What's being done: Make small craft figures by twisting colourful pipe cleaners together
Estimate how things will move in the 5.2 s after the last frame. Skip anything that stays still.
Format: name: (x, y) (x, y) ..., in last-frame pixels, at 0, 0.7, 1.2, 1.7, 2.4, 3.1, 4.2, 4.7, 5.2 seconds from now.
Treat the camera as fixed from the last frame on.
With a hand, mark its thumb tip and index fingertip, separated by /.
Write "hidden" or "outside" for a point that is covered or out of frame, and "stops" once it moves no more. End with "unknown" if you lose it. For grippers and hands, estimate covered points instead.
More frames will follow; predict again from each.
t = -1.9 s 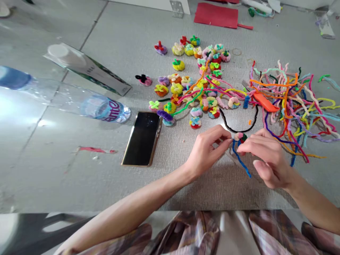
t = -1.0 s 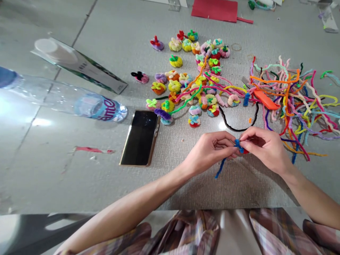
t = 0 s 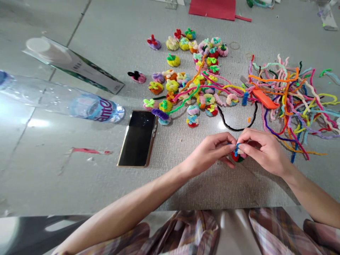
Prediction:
multicoloured pipe cleaner figure with blue stem: (238, 153) (234, 150) (237, 148) (233, 152) (237, 142) (235, 142) (230, 140) (228, 144) (231, 144)
left hand: (243, 146)/(237, 150) (234, 143)/(233, 148) (234, 148)/(237, 152) (236, 147)/(233, 153) (240, 152)/(233, 132) (230, 143)/(236, 139) (232, 142)/(232, 140) (228, 148)/(230, 141) (232, 144)/(233, 143)
right hand: (239, 145)/(238, 151) (244, 141)/(245, 151) (241, 145)/(241, 154) (243, 151)/(239, 158) (242, 139)/(246, 149) (237, 145)/(242, 155) (235, 148)/(230, 151) (235, 149)/(232, 149) (236, 146)/(233, 152)

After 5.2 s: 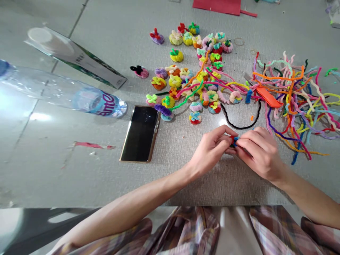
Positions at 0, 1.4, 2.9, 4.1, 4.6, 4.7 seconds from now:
left hand: (235, 142)/(236, 141) (244, 152)/(238, 145) (240, 142)/(234, 141) (239, 144)/(236, 140) (240, 143)/(233, 139) (240, 141)/(233, 137)
right hand: (239, 144)/(236, 150) (242, 141)/(241, 145) (241, 148)/(241, 154) (250, 129)/(252, 138) (246, 137)/(244, 140) (245, 135)/(242, 140)

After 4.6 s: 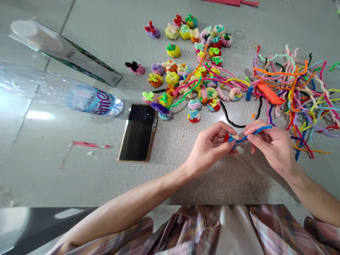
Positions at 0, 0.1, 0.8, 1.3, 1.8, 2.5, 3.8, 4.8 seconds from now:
multicoloured pipe cleaner figure with blue stem: (233, 140) (232, 140) (231, 141) (237, 152) (240, 148) (239, 143) (240, 144) (236, 141)
left hand: (241, 142)/(233, 138) (241, 141)/(233, 136) (238, 144)/(233, 138) (238, 146)/(239, 147) (242, 147)/(238, 150) (243, 146)/(240, 142) (245, 146)/(239, 149) (233, 140)/(234, 145)
right hand: (246, 136)/(245, 139) (246, 134)/(243, 139) (241, 137)/(239, 134) (242, 144)/(243, 148) (244, 140)/(245, 147) (247, 141)/(246, 150) (242, 140)/(243, 148) (241, 146)/(238, 151)

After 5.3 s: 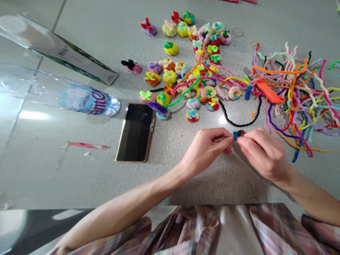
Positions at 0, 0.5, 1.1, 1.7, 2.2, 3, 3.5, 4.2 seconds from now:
multicoloured pipe cleaner figure with blue stem: (239, 135) (237, 130) (243, 139) (241, 136) (238, 144) (234, 146) (235, 144) (237, 141)
left hand: (233, 140)/(232, 149) (236, 133)/(233, 141) (241, 145)/(232, 146) (235, 141)/(237, 145) (237, 135)/(234, 140) (238, 135)/(234, 141) (239, 138)/(229, 130) (239, 141)/(239, 138)
right hand: (243, 142)/(238, 146) (242, 143)/(234, 143) (240, 141)/(239, 140) (243, 138)/(240, 138) (245, 138)/(238, 141) (242, 145)/(238, 150) (242, 145)/(243, 151) (244, 137)/(242, 138)

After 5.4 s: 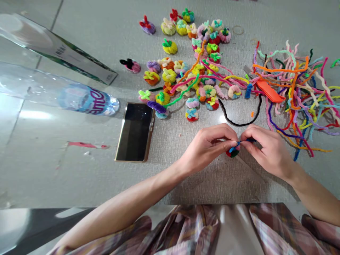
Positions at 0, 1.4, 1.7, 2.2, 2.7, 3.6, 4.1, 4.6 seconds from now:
multicoloured pipe cleaner figure with blue stem: (233, 149) (228, 141) (229, 143) (233, 147) (230, 142) (232, 145) (229, 154) (226, 166)
left hand: (244, 143)/(237, 150) (235, 144)/(236, 142) (236, 147)/(237, 146) (235, 151)/(239, 152) (236, 146)/(235, 145) (237, 142)/(232, 147) (243, 147)/(229, 158) (250, 157)/(231, 169)
right hand: (241, 141)/(244, 148) (243, 144)/(234, 146) (242, 146)/(239, 150) (239, 141)/(242, 142) (243, 144)/(244, 150) (241, 149)/(236, 154) (242, 153)/(237, 159) (235, 172)/(232, 176)

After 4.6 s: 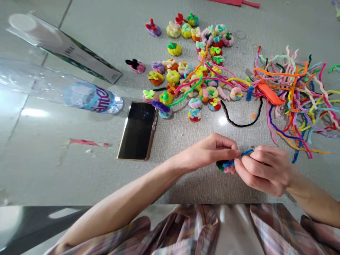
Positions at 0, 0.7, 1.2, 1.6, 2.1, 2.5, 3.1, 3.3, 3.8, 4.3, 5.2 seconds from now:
multicoloured pipe cleaner figure with blue stem: (227, 165) (233, 141) (233, 141) (232, 143) (232, 142) (232, 145) (229, 145) (229, 146) (230, 145) (226, 139) (227, 141)
left hand: (251, 155)/(232, 168) (237, 144)/(237, 143) (235, 141)/(237, 140) (237, 142)/(238, 139) (235, 149)/(237, 141) (239, 150)/(238, 143) (231, 151)/(236, 144) (232, 152)/(236, 145) (235, 149)/(237, 145) (234, 143)/(230, 136) (233, 148)/(231, 136)
right hand: (236, 171)/(233, 175) (231, 148)/(242, 156) (239, 140)/(241, 149) (241, 144)/(239, 149) (243, 142)/(243, 147) (242, 145)/(244, 152) (239, 147)/(241, 146) (238, 148)/(240, 149) (239, 143)/(249, 156) (243, 149)/(232, 149) (238, 144)/(234, 145)

